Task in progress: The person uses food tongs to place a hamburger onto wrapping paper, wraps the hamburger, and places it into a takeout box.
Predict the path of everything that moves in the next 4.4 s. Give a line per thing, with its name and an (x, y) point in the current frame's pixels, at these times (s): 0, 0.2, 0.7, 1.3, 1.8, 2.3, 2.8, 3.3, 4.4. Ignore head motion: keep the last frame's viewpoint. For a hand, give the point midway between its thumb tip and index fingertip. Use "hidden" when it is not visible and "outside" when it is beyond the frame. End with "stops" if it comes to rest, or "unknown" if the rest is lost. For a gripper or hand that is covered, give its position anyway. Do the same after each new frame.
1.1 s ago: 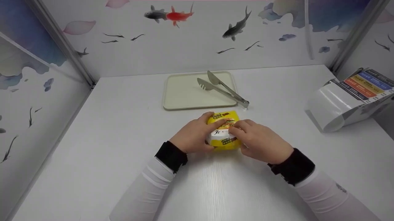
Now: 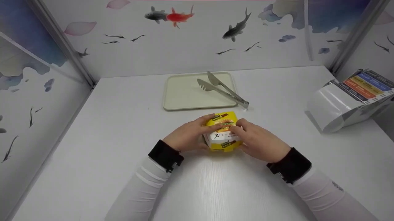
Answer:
left hand: (221, 139) (222, 140) (222, 136) (223, 135) (224, 136) (219, 134) (220, 131) stops
right hand: (239, 138) (238, 140) (236, 139) (238, 140) (240, 138) (238, 138) (240, 130) (243, 126) (234, 128)

